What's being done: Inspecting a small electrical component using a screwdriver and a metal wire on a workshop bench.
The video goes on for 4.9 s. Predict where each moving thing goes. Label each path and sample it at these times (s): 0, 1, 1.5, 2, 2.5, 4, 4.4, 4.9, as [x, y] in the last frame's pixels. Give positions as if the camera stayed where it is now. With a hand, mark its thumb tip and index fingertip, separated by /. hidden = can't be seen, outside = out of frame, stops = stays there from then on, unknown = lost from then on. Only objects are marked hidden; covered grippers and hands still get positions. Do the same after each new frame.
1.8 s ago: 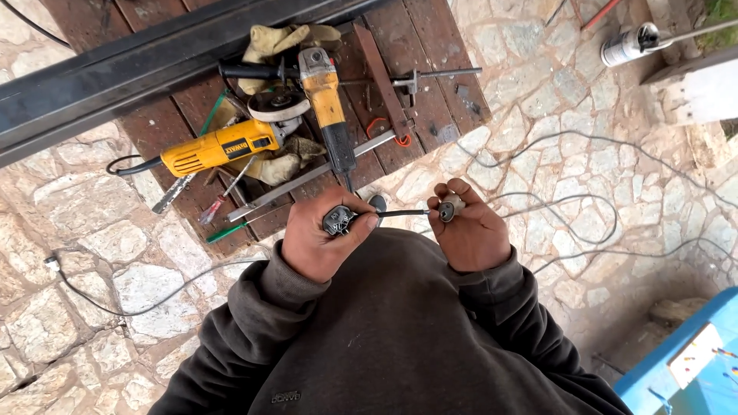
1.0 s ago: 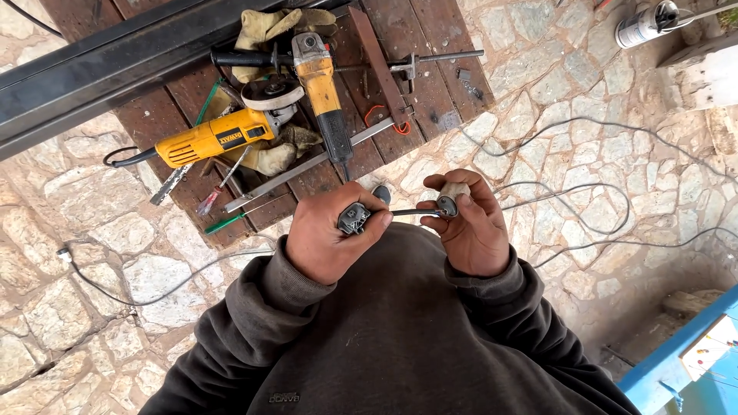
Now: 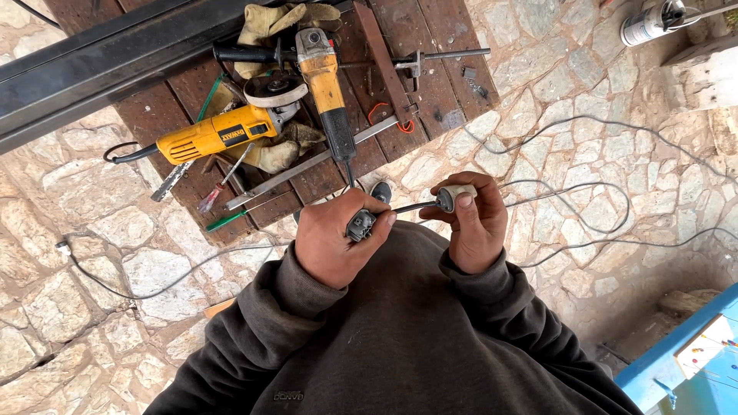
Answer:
dark plug insert with metal pins: [360, 225] [368, 227] [383, 254] [389, 257] [385, 254] [391, 245] [384, 237] [386, 229]
off-white plug housing: [457, 197] [454, 208] [442, 213] [446, 227] [436, 228] [450, 231] [462, 226] [477, 254]
black power cord: [413, 206] [422, 215] [422, 226] [420, 237] [414, 237] [429, 236] [430, 233] [429, 243]
left hand: [391, 220]/[381, 213] [402, 227]/[394, 222] [411, 247]/[404, 237] [412, 252]/[403, 241] [409, 250]/[399, 244] [418, 248]/[405, 242] [418, 243]/[407, 239] [410, 243]/[415, 234]
right hand: [466, 195]/[453, 181] [471, 191]/[455, 190] [460, 196]/[443, 198] [455, 212]/[441, 213] [449, 207]/[434, 212] [466, 205]/[444, 217] [496, 220]/[453, 207] [507, 301]/[451, 240]

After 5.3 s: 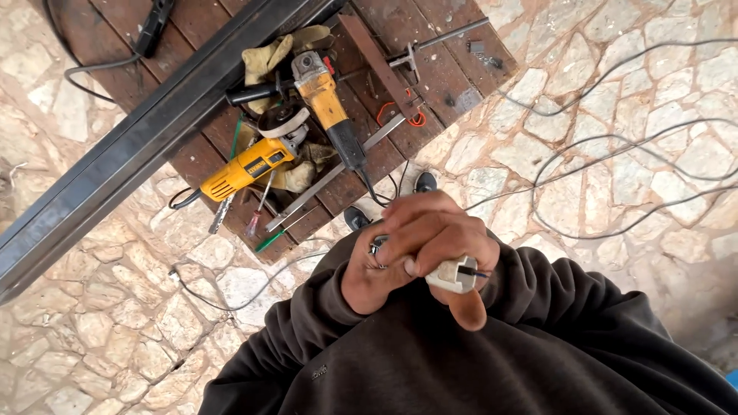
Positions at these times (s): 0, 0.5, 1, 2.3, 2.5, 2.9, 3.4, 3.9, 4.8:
dark plug insert with metal pins: [377, 248] [387, 241] [394, 245] [328, 242] [388, 248] [378, 255] [379, 278] [368, 282] [373, 246]
off-white plug housing: [452, 274] [477, 232] [443, 234] [431, 252] [435, 281] [441, 280] [444, 284] [447, 283] [443, 267]
black power cord: [473, 272] [438, 242] [485, 215] [446, 207] [435, 201] [428, 207] [418, 209] [420, 208] [428, 198]
left hand: [418, 268]/[431, 238] [420, 250]/[418, 242] [422, 253]/[425, 244] [376, 233]/[372, 218] [417, 239]/[414, 220] [413, 256]/[404, 248] [403, 267]/[398, 259] [406, 271]/[399, 259] [405, 259]/[396, 230]
right hand: [487, 334]/[420, 269] [524, 246]/[455, 231] [470, 233]/[426, 236] [438, 218]/[418, 230] [420, 256]/[422, 249] [422, 260]/[428, 256] [425, 256]/[425, 259] [429, 252]/[427, 258] [422, 253]/[422, 251]

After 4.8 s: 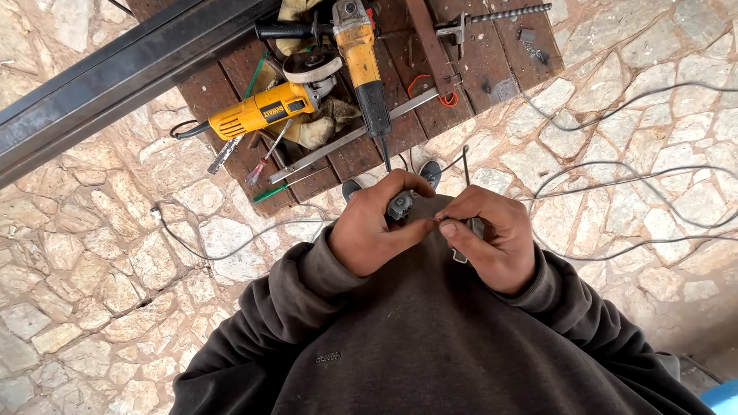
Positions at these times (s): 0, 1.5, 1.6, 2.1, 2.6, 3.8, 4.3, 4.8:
dark plug insert with metal pins: [399, 206] [414, 217] [414, 217] [416, 219] [421, 218] [432, 223] [428, 204] [410, 209]
off-white plug housing: [466, 242] [471, 238] [471, 238] [472, 234] [472, 230] [458, 255] [445, 238] [432, 242]
black power cord: [466, 168] [480, 168] [479, 168] [473, 168] [461, 171] [473, 182] [469, 174] [459, 178]
left hand: [429, 226]/[426, 195] [408, 238]/[412, 202] [409, 238]/[413, 203] [410, 239]/[416, 207] [416, 242]/[418, 202] [413, 232]/[432, 215] [409, 222]/[416, 199] [405, 223]/[405, 195]
right hand: [447, 225]/[447, 222] [435, 234]/[440, 223] [435, 235]/[440, 224] [434, 234]/[441, 224] [437, 230]/[446, 230] [441, 222]/[443, 226] [434, 205]/[436, 210] [426, 208]/[428, 208]

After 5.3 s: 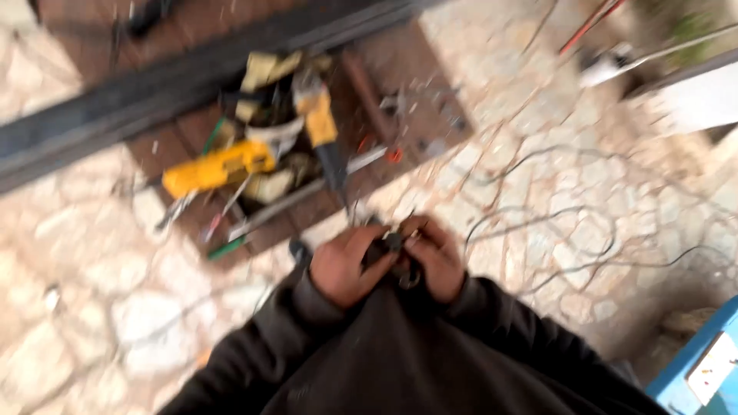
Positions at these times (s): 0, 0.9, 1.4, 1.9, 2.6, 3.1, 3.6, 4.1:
dark plug insert with metal pins: [393, 241] [380, 229] [396, 227] [418, 221] [426, 213] [404, 224] [379, 230] [372, 233]
black power cord: [412, 214] [410, 195] [429, 193] [457, 184] [445, 173] [400, 189] [367, 195] [357, 204]
green-handled screwdriver: [239, 242] [239, 242] [239, 242] [239, 242] [239, 242] [239, 242] [249, 244] [226, 231]
left hand: [392, 257]/[384, 228] [382, 245]/[371, 218] [399, 240]/[390, 216] [421, 234]/[411, 215] [435, 222]/[420, 215] [409, 233]/[400, 222] [238, 262]/[227, 254] [194, 239]/[191, 237]
right hand: [409, 241]/[404, 238] [400, 239]/[398, 231] [412, 237]/[409, 230] [437, 226]/[434, 218] [433, 231]/[435, 204] [402, 238]/[407, 217] [373, 242]/[380, 221] [362, 240]/[373, 219]

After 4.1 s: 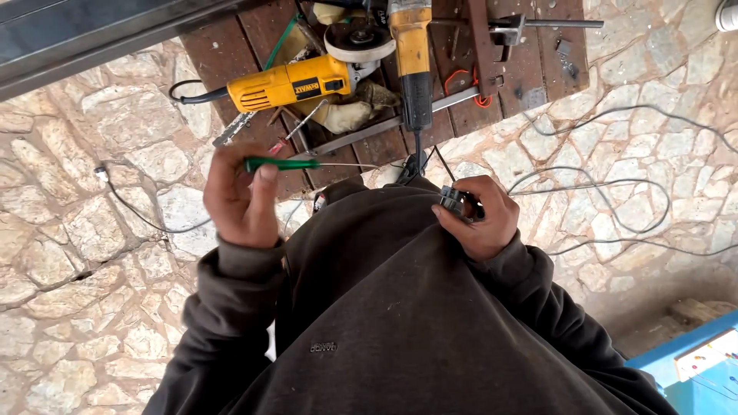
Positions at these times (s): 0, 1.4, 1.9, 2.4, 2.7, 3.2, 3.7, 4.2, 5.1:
dark plug insert with metal pins: [453, 202] [414, 236] [410, 243] [411, 243] [411, 248] [410, 251] [417, 255] [405, 259] [466, 218]
black power cord: [445, 165] [435, 182] [435, 188] [435, 188] [438, 191] [438, 192] [443, 197] [443, 202] [462, 173]
green-handled screwdriver: [306, 165] [392, 191] [397, 192] [395, 190] [403, 202] [388, 210] [396, 225] [391, 251] [399, 116]
left hand: [269, 166]/[263, 159] [393, 167]/[383, 133] [417, 161]/[409, 129] [410, 148]/[410, 126] [438, 142]/[408, 142] [418, 169]/[378, 176] [406, 190]/[404, 183] [381, 213]/[352, 216] [355, 160]/[379, 132]
right hand: [438, 205]/[458, 188] [411, 254]/[416, 225] [407, 261]/[412, 233] [407, 263]/[412, 234] [407, 266]/[410, 237] [408, 270]/[410, 240] [413, 272]/[414, 244] [405, 276]/[403, 247] [439, 234]/[464, 208]

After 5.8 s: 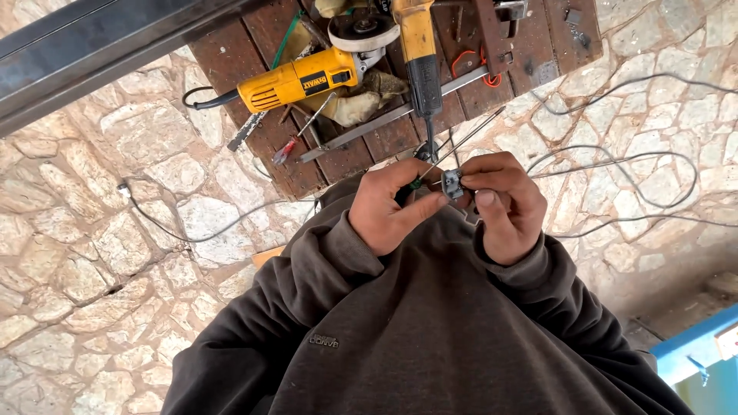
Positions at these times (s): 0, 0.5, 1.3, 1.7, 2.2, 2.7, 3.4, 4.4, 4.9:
dark plug insert with metal pins: [453, 183] [461, 214] [498, 168] [514, 168] [515, 170] [510, 174] [506, 177] [496, 188] [503, 185]
off-white plug housing: [474, 210] [464, 242] [487, 213] [506, 207] [508, 210] [508, 208] hidden [492, 225] [495, 228]
black power cord: [454, 150] [454, 155] [469, 153] [479, 161] [477, 162] [480, 160] [484, 151] [470, 172] [471, 179]
green-handled screwdriver: [432, 169] [457, 203] [444, 165] [468, 192] [469, 196] [464, 201] [426, 219] [442, 216] [425, 229]
left hand: [439, 198]/[434, 179] [444, 220]/[456, 199] [413, 220]/[429, 180] [424, 237]/[453, 188] [428, 240]/[459, 192] [425, 236]/[453, 195] [408, 220]/[439, 207] [403, 243]/[433, 219] [391, 253]/[440, 220]
right hand: [473, 199]/[470, 182] [475, 213]/[444, 172] [512, 172]/[492, 150] [527, 169]/[507, 153] [527, 176]/[505, 149] [528, 177]/[500, 155] [516, 183]/[499, 146] [500, 196]/[481, 174] [507, 191]/[488, 171]

